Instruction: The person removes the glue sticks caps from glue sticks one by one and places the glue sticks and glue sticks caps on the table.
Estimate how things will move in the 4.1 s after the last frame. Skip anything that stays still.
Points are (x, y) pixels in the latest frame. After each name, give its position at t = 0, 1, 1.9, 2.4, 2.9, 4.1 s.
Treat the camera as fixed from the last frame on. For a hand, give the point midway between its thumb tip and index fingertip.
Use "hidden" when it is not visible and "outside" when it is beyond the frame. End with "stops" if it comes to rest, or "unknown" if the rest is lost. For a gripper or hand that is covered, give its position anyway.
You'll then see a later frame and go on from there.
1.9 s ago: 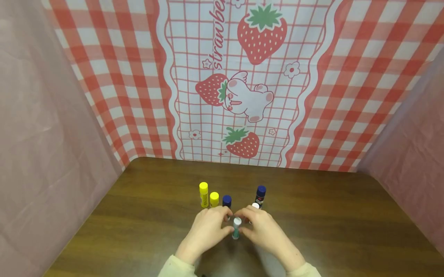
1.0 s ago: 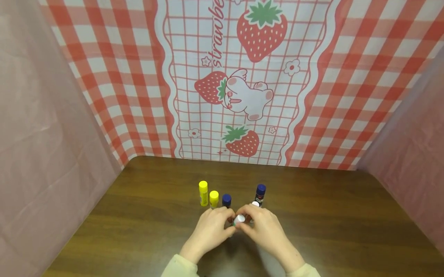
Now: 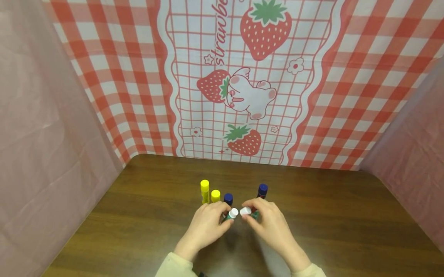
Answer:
green and white glue stick: (230, 216) (216, 204) (191, 184) (191, 185) stops
white glue stick cap: (246, 211) (261, 198) (282, 194) (281, 196) (279, 199) (280, 200)
left hand: (236, 215) (221, 202) (196, 181) (195, 182) (197, 185) (197, 190)
right hand: (247, 211) (263, 197) (284, 193) (283, 195) (280, 197) (282, 199)

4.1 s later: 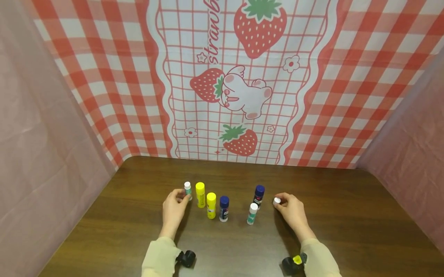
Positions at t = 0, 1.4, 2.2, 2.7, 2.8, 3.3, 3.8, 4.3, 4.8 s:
green and white glue stick: (252, 217) (252, 217) (252, 217) (245, 218) (243, 221) (240, 222) stops
left hand: (192, 192) (184, 191) (240, 212) (249, 217) stops
right hand: (279, 200) (265, 197) (252, 207) (249, 210) (247, 211) (245, 212) (250, 209) stops

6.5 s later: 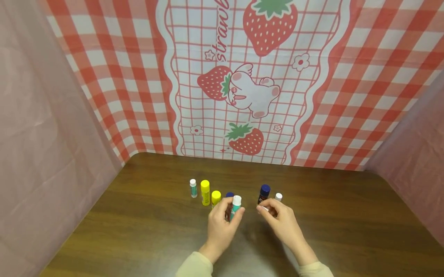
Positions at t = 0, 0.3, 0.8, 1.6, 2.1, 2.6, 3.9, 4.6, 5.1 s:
green and white glue stick: (235, 208) (220, 198) (193, 190) (190, 193) (190, 194) (190, 194) (190, 195) (190, 195) (194, 201)
white glue stick cap: (264, 209) (270, 207) (274, 205) (276, 206) (280, 204) (281, 206) stops
left hand: (244, 204) (228, 195) (201, 186) (197, 187) (197, 189) (197, 190) (197, 192) (193, 187) (214, 197)
right hand: (262, 207) (267, 207) (272, 205) (277, 206) (282, 203) (283, 203) (283, 207) (284, 204) (273, 202)

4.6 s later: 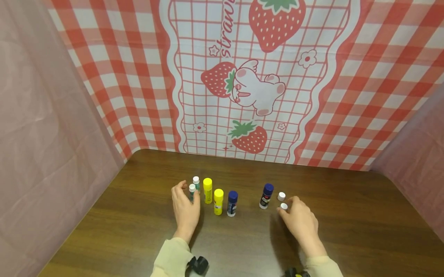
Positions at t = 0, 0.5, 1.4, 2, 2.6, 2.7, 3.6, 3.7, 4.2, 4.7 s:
green and white glue stick: (192, 193) (197, 200) (205, 212) (205, 212) (204, 212) (205, 211) (193, 196) stops
left hand: (196, 185) (217, 195) (208, 192) (213, 203) (213, 210) (213, 211) (198, 192) (196, 191) (195, 184) (204, 182)
right hand: (288, 204) (277, 202) (273, 204) (267, 203) (286, 199) (289, 200) (286, 201) (283, 200) (259, 201) (241, 197)

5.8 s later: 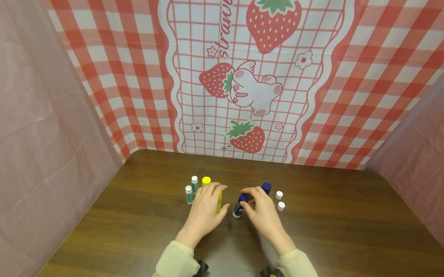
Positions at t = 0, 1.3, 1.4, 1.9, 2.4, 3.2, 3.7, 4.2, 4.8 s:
dark blue glue stick: (239, 209) (232, 199) (232, 200) (232, 198) (233, 200) (229, 200) (224, 195) (214, 191) (203, 186)
dark blue glue stick cap: (244, 199) (243, 197) (243, 197) (244, 198) (245, 199) (253, 198) (257, 195) (262, 193) (275, 189)
left hand: (231, 194) (239, 196) (239, 195) (239, 194) (241, 197) (237, 198) (232, 193) (222, 187) (212, 182)
right hand: (244, 196) (246, 194) (245, 194) (242, 197) (244, 198) (251, 196) (256, 193) (260, 192) (274, 186)

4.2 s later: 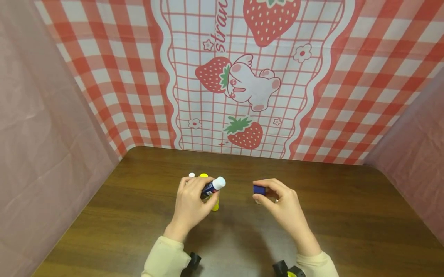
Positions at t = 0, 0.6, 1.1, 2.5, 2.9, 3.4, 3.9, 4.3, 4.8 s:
dark blue glue stick: (212, 189) (200, 183) (191, 180) (172, 188) (170, 187) stops
dark blue glue stick cap: (259, 190) (273, 186) (279, 193) (285, 204) (289, 200) stops
left hand: (219, 185) (209, 179) (198, 176) (177, 188) (176, 185) (173, 183) (174, 182) (176, 181) (178, 174)
right hand: (257, 189) (272, 183) (278, 191) (286, 203) (291, 198) stops

